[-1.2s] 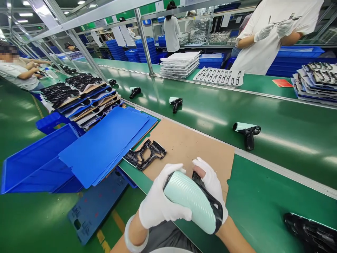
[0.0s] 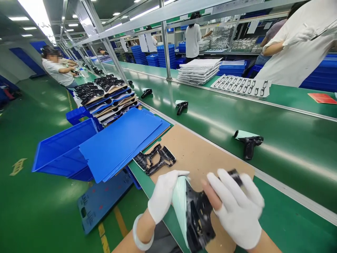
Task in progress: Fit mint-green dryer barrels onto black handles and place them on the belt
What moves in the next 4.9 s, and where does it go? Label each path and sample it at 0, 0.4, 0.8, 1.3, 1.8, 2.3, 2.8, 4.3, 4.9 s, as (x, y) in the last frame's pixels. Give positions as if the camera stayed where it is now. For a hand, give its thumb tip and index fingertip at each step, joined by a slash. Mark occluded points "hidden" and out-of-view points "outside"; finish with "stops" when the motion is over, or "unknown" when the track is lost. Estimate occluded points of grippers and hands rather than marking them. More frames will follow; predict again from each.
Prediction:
mint and black dryer housing: (196, 211) (219, 177) (245, 140) stops
mint and black dryer half shell: (145, 160) (145, 160) (143, 160) (135, 165) (139, 173) (157, 180) (174, 193) (191, 202) (200, 200)
mint and black dryer half shell: (166, 157) (166, 157) (166, 157) (165, 156) (203, 174) (215, 174) (188, 200) (195, 206) (201, 221)
left hand: (178, 172)/(190, 176) (147, 164)/(148, 163) (140, 160)/(137, 162) (134, 162)/(136, 162) (136, 174)/(137, 170) (152, 173)/(155, 176) (174, 191)/(185, 182) (189, 222)/(182, 181) (180, 203)/(183, 182)

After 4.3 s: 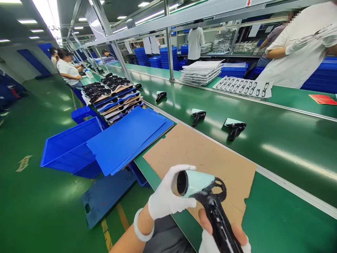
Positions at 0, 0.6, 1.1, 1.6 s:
mint and black dryer half shell: (197, 188) (206, 187) (206, 210) (204, 217)
mint and black dryer half shell: (203, 187) (209, 200) (212, 201) (213, 207)
left hand: (197, 202)/(189, 169) (189, 185)/(190, 170) (206, 224)/(193, 173) (210, 218)/(195, 175)
right hand: (230, 223)/(206, 232) (198, 238)/(185, 223) unknown

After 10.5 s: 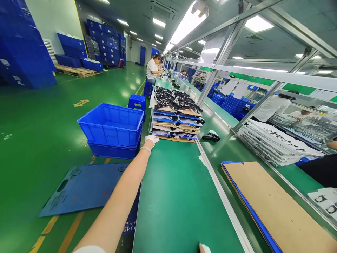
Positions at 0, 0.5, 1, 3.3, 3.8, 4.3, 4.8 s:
stack of sheets loaded with dryer shells: (175, 117) (185, 122) (200, 129) hidden hidden hidden hidden

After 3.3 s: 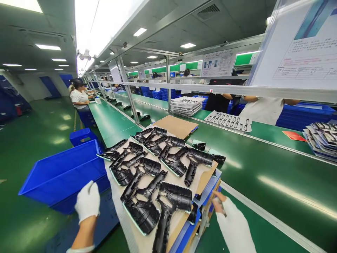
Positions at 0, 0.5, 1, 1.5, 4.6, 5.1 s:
mint and black dryer half shell: (198, 160) (204, 155) (237, 191) (209, 181) (235, 224) (231, 224)
mint and black dryer half shell: (174, 164) (177, 163) (158, 161) hidden (224, 233) (220, 231)
right hand: (212, 201)/(209, 194) (197, 170)/(195, 167) (234, 201)/(239, 208) (223, 193)/(227, 176) unknown

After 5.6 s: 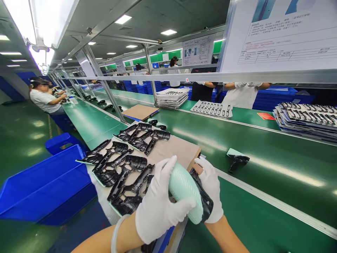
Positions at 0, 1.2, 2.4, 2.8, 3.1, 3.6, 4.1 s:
mint and black dryer half shell: (191, 191) hidden (205, 150) stops
mint and black dryer half shell: (183, 195) hidden (205, 153) stops
mint and black dryer half shell: (159, 136) (159, 136) (157, 135) (165, 153) (172, 168) (157, 167) (157, 166)
mint and black dryer half shell: (140, 143) (140, 143) (115, 137) (118, 150) (123, 154) (140, 168) (152, 158)
left hand: (195, 202)/(175, 157) (162, 168)/(168, 163) (119, 134)/(120, 135) (117, 140)/(125, 145) unknown

